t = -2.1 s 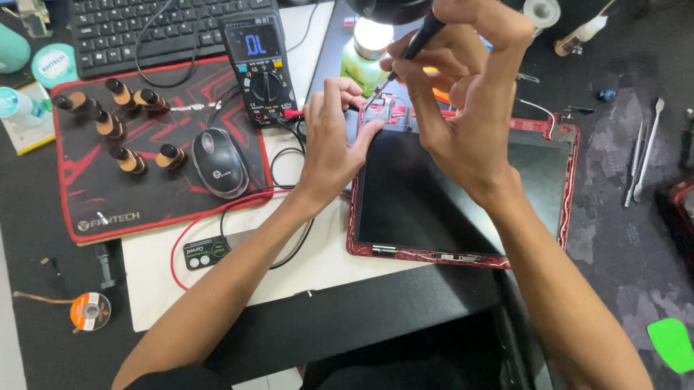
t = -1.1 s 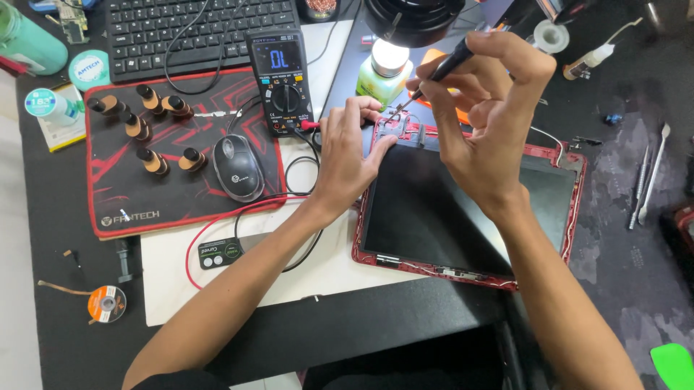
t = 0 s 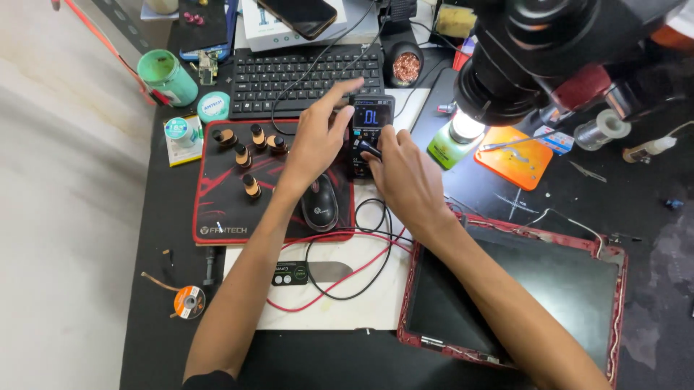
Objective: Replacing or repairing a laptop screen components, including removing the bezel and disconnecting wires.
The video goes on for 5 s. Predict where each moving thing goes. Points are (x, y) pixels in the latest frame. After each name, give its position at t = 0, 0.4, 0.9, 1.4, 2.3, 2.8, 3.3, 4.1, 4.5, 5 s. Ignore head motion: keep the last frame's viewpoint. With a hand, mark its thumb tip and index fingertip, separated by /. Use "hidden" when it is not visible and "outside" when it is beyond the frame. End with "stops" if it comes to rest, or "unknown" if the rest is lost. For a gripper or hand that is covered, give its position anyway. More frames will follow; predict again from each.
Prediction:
black and blue precision screwdriver: (369, 149) (361, 143) hidden hidden (465, 206) (693, 333) outside outside outside (591, 291)
red-framed laptop screen assembly: (512, 298) (512, 298) (512, 298) (512, 298) (532, 320) (592, 357) (568, 378) (540, 364) outside outside
red and black multimeter probes with leads: (416, 233) (416, 233) (416, 233) (416, 233) (416, 233) (416, 233) (416, 233) (415, 246) (416, 265) (416, 265)
left hand: (352, 110)/(357, 70) (358, 116)/(367, 85) (358, 119)/(368, 88) (333, 121)/(323, 126) (444, 254)/(432, 205) (504, 281)/(487, 239) (506, 306)/(490, 262) (411, 257)/(413, 238) (485, 286)/(490, 277) (486, 289)/(489, 277)
right hand: (366, 156)/(386, 147) (370, 161)/(379, 142) (374, 163)/(373, 144) (388, 155)/(377, 141) (489, 226)/(488, 190) (660, 328)/(674, 310) (653, 369)/(692, 338) (637, 366)/(681, 344) (687, 339)/outside (581, 295)/(644, 292)

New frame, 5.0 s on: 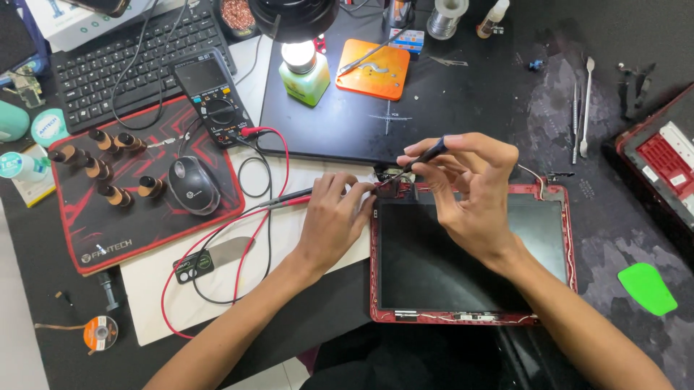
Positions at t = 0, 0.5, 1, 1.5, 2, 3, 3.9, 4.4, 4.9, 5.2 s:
black and blue precision screwdriver: (421, 160) (417, 162) (397, 170) (388, 174) (387, 170) (386, 173) (386, 171) (387, 165) (388, 169) (392, 166)
right hand: (422, 168)/(452, 141) (421, 171)/(449, 144) (385, 180)/(426, 151) (385, 179)/(391, 159) (383, 184)/(400, 161) (393, 175)/(399, 152) (391, 174)/(398, 148) (395, 169)/(397, 143) (390, 175)/(397, 147) (387, 182)/(397, 152)

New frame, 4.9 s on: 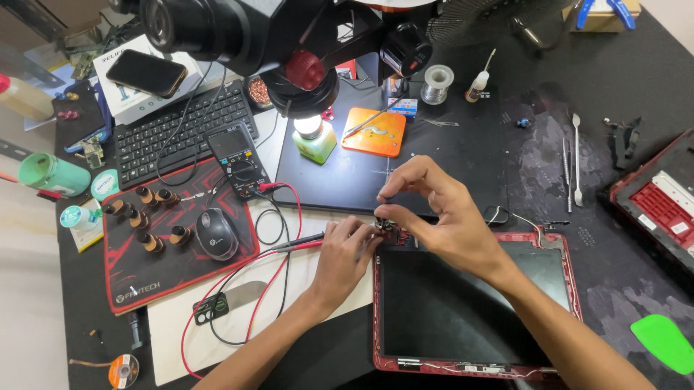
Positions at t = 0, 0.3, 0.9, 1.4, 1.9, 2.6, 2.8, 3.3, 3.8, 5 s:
black and blue precision screwdriver: (383, 209) (384, 206) (382, 207) (459, 188) (522, 235) (594, 288) (595, 288) (598, 290) (599, 294) hidden
left hand: (377, 240)/(375, 234) (379, 241)/(376, 234) (379, 239)/(376, 232) (376, 237)/(376, 232) (386, 240)/(385, 230) (537, 149)/(544, 143) (536, 120)/(544, 115) (515, 123)/(530, 115) (527, 149)/(532, 138) (546, 198)/(541, 185)
right hand: (385, 215)/(389, 191) (381, 220)/(388, 194) (384, 214)/(386, 189) (461, 205)/(462, 171) (507, 250)/(495, 223) (509, 251)/(493, 225) (508, 253)/(496, 225) (507, 254)/(496, 224) (506, 252)/(496, 227) (509, 245)/(509, 226)

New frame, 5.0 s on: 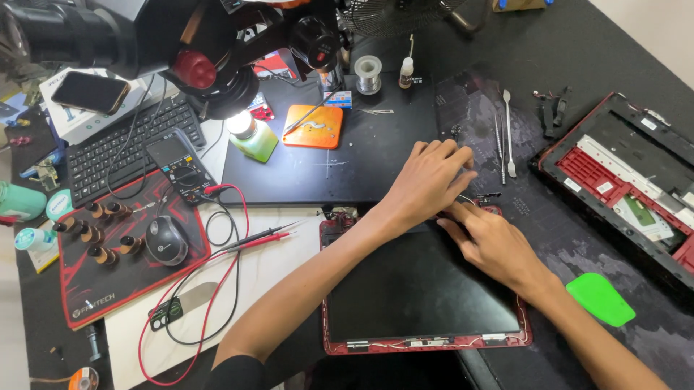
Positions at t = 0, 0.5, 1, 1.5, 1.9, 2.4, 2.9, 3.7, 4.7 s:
black and blue precision screwdriver: hidden (523, 201) (596, 162) (567, 166) (563, 169) (565, 161) (566, 169) (556, 163) (554, 173)
left hand: (474, 177)/(468, 165) (474, 173)/(468, 168) (478, 191)/(476, 185) (476, 209)/(479, 201) (482, 205)/(483, 199) (537, 184)/(562, 161) (551, 192)/(536, 174) (545, 191)/(541, 169) (545, 205)/(547, 168)
right hand: (444, 227)/(445, 208) (508, 202)/(496, 183) (583, 173)/(612, 154) (561, 173)/(612, 144) (554, 173)/(606, 151) (556, 158)/(597, 151) (558, 176)/(599, 154) (557, 172)/(592, 147) (573, 166)/(604, 145)

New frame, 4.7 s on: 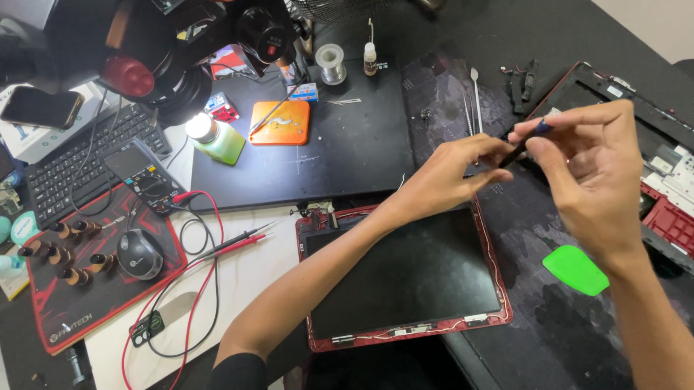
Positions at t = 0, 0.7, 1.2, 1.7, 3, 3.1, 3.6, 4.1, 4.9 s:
black and blue precision screwdriver: (516, 152) (512, 149) (584, 139) (451, 186) (441, 188) (440, 187) (431, 196) (372, 186) (295, 204)
left hand: (512, 184)/(511, 148) (472, 196)/(473, 177) (458, 179)/(453, 175) (432, 111)/(422, 107) (428, 122)/(431, 106) (430, 126)/(430, 106) (351, 181)/(342, 178) (278, 233)/(277, 223) (270, 239)/(280, 223)
right hand: (534, 143)/(561, 119) (530, 141)/(556, 112) (600, 145)/(632, 122) (453, 197)/(446, 176) (444, 204)/(439, 178) (443, 205)/(439, 179) (439, 212)/(433, 187) (383, 200)/(367, 177) (303, 211)/(313, 179)

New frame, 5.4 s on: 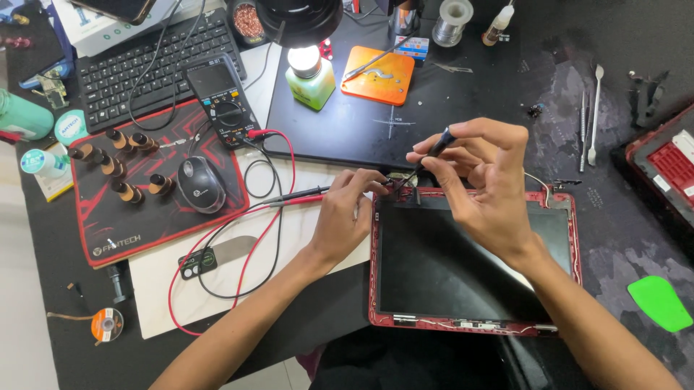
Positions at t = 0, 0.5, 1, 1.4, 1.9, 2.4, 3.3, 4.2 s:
black and blue precision screwdriver: (432, 153) (430, 153) (425, 154) (424, 159) stops
left hand: (359, 197)/(379, 178) (367, 203)/(384, 190) (373, 208)/(391, 190) (373, 208)/(390, 190) (374, 207)/(390, 189) (384, 202)/(388, 187) (392, 199)/(383, 193) (390, 198)/(381, 192)
right hand: (431, 165)/(462, 129) (425, 167)/(457, 129) (424, 163)/(452, 124) (407, 175)/(446, 142) (418, 161)/(442, 140) (419, 161)/(442, 137) (420, 165)/(436, 136) (420, 168)/(444, 139)

